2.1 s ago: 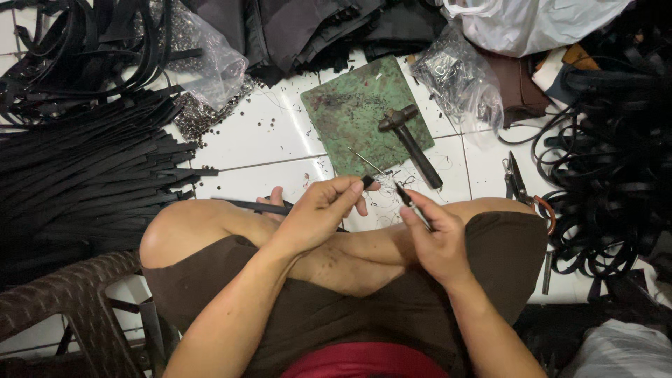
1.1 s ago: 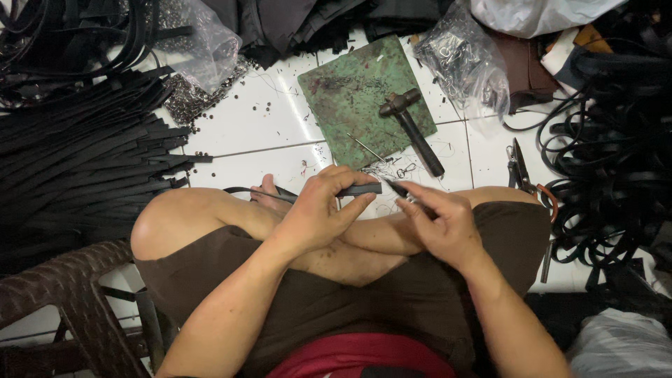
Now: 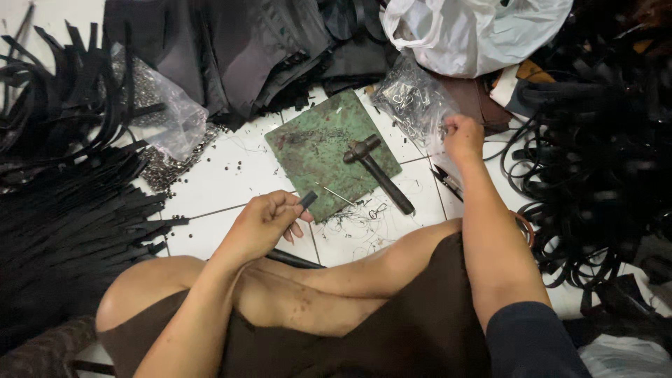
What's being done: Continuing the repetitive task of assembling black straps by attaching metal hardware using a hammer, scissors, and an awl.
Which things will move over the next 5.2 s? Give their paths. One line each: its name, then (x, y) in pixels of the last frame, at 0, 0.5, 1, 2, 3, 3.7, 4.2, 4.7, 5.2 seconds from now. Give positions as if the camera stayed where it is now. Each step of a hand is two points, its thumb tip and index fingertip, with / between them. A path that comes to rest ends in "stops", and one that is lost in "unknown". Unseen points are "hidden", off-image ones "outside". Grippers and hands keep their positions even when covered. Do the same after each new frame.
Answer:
black strap: (307, 200) (313, 192) (318, 202) (333, 218) (327, 221) (329, 219) (326, 217) (234, 222) (323, 215)
metal snap hook: hidden hidden (422, 158) (342, 214) (338, 214) (339, 214) (344, 207) (360, 194) (341, 205)
left hand: (300, 209)/(308, 206) (306, 204)/(310, 199) (306, 213)/(312, 212) (320, 225)/(326, 225) (318, 222)/(325, 226) (321, 222)/(326, 227) (310, 223)/(313, 227) (86, 256)/(96, 241) (310, 220)/(315, 220)
right hand: (450, 127)/(446, 123) (437, 134)/(438, 129) (419, 146)/(428, 146) (340, 215)/(336, 209) (335, 222)/(335, 216) (336, 220)/(337, 217) (343, 213)/(343, 212) (354, 196)/(357, 198) (338, 212)/(339, 210)

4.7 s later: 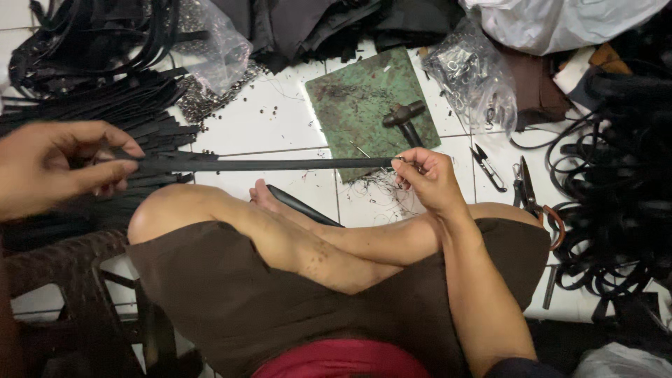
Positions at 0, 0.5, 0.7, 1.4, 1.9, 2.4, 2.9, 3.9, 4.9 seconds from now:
black strap: (273, 165) (362, 174) (362, 175) (343, 163) (278, 166) (279, 167) (280, 168) (281, 167) (285, 170)
metal snap hook: (400, 161) (379, 169) (375, 171) (353, 161) (352, 149) (354, 147) (351, 148) (351, 150) (361, 152)
thin metal awl punch: (362, 152) (362, 152) (362, 152) (362, 152) hidden hidden hidden hidden (375, 140)
left hand: (132, 170)/(141, 157) (351, 175)/(356, 176) (354, 177)/(357, 174) (340, 163)/(338, 162) (334, 151)/(336, 151) (331, 149)/(337, 149) (333, 149)/(337, 149) (337, 158)/(337, 155) (340, 159)/(341, 160)
right hand: (394, 162)/(396, 164) (374, 175)/(376, 174) (372, 177)/(372, 175) (350, 163)/(349, 166) (355, 152)/(352, 155) (355, 151)/(350, 137) (346, 154)/(345, 147) (346, 152)/(345, 148) (381, 136)/(380, 127)

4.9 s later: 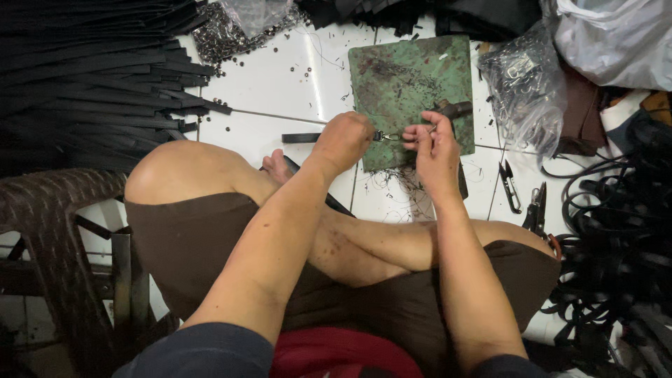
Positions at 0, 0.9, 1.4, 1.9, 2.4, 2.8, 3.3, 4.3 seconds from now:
thin metal awl punch: (422, 133) (410, 129) (398, 127) (393, 130) (382, 126) (381, 131) (379, 132) (371, 129)
dark-handled hammer: (455, 142) (455, 142) (455, 142) (455, 142) (455, 142) (448, 132) (426, 137) (455, 128)
left hand: (365, 140)/(365, 141) (366, 141)/(366, 141) (365, 141)/(368, 122) (364, 141)/(368, 121) (385, 134)/(388, 124) (380, 131)/(384, 130) (375, 135)/(384, 132) (365, 137)/(365, 130)
right hand: (424, 128)/(425, 118) (403, 129)/(399, 126) (393, 128)/(387, 129) (387, 130)/(383, 132) (380, 137)/(375, 141) (435, 131)/(460, 116) (421, 146)/(424, 148) (452, 136)/(467, 133)

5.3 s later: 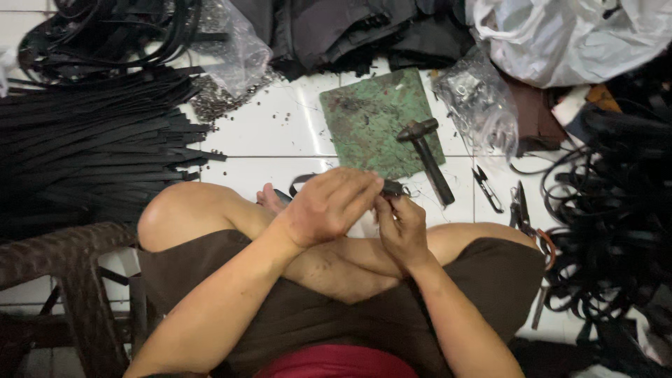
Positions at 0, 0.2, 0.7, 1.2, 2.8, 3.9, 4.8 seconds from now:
black strap: (302, 181) (305, 190) (128, 28) hidden hidden hidden hidden
black strap: hidden hidden hidden hidden hidden (390, 206) (392, 279)
thread snips: (487, 189) (487, 189) (487, 189) (487, 189) (487, 189) (536, 196) (447, 306)
metal snap hook: (404, 191) (340, 119) hidden hidden hidden hidden hidden
thin metal awl punch: hidden hidden (370, 186) hidden (410, 155) stops
left hand: (372, 189)/(380, 186) (312, 134)/(313, 130) (78, 26)/(78, 25) (124, 105)/(133, 108) (262, 166)/(264, 152) (387, 216)/(387, 213) (397, 292)/(413, 271)
right hand: (381, 198)/(378, 209) (351, 225)/(352, 229) (372, 195)/(375, 210) (396, 165)/(405, 168) (526, 248)/(537, 232) (534, 206)/(531, 193) (456, 329)/(447, 275)

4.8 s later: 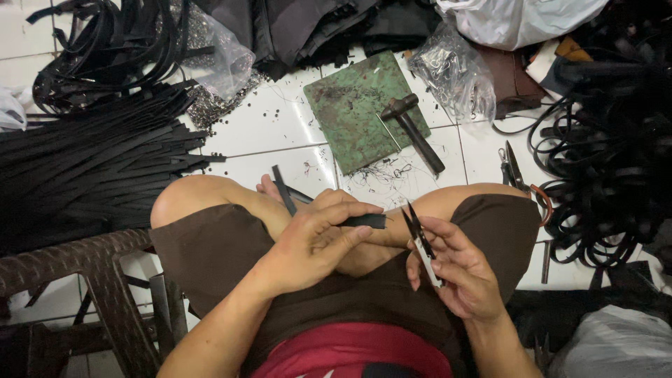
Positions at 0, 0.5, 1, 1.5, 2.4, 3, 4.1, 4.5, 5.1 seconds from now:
black strap: (362, 220) (357, 221) (361, 222) (366, 219) (365, 218) (365, 217) (366, 216) (369, 218) (375, 215)
thread snips: (422, 245) (414, 241) (407, 232) (409, 227) (408, 231) (410, 229) (414, 225) (408, 215) (422, 227)
left hand: (367, 230)/(381, 212) (369, 228)/(379, 210) (375, 230)/(381, 210) (382, 225)/(386, 203) (380, 224)/(384, 202) (377, 224)/(380, 201) (379, 223)/(381, 201) (380, 227)/(383, 202) (375, 222)/(384, 243)
right hand: (433, 265)/(422, 221) (407, 252)/(414, 224) (393, 238)/(393, 216) (399, 231)/(398, 210) (401, 239)/(399, 216) (401, 234)/(402, 211) (402, 228)/(404, 206) (407, 218)/(405, 204) (404, 233)/(412, 210)

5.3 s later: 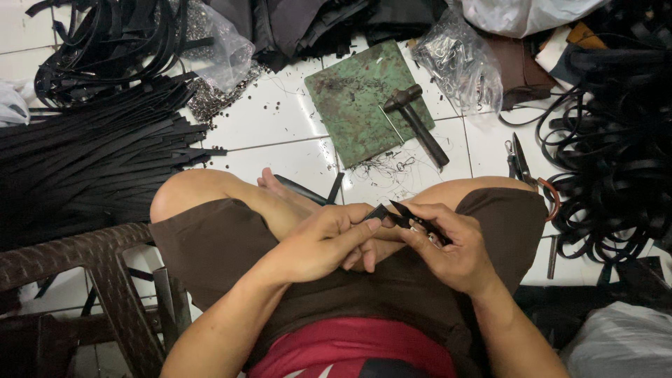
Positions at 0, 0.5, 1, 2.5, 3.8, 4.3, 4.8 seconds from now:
black strap: (376, 213) (375, 214) (331, 150) (256, 154) (256, 158) (252, 162) (251, 166)
thread snips: (418, 222) (408, 220) (496, 134) hidden (489, 138) stops
metal snap hook: hidden hidden hidden (455, 108) (370, 152) (377, 151) (385, 150)
left hand: (378, 224)/(388, 244) (380, 222)/(385, 250) (324, 156)/(344, 167) (349, 136)/(356, 134) (358, 143)/(362, 151) (360, 150)/(364, 148) (363, 152)/(368, 153)
right hand: (400, 230)/(402, 205) (393, 225)/(392, 207) (495, 139)/(502, 131) (457, 104)/(464, 93) (367, 156)/(369, 154) (377, 149)/(375, 152) (371, 154)/(372, 153)

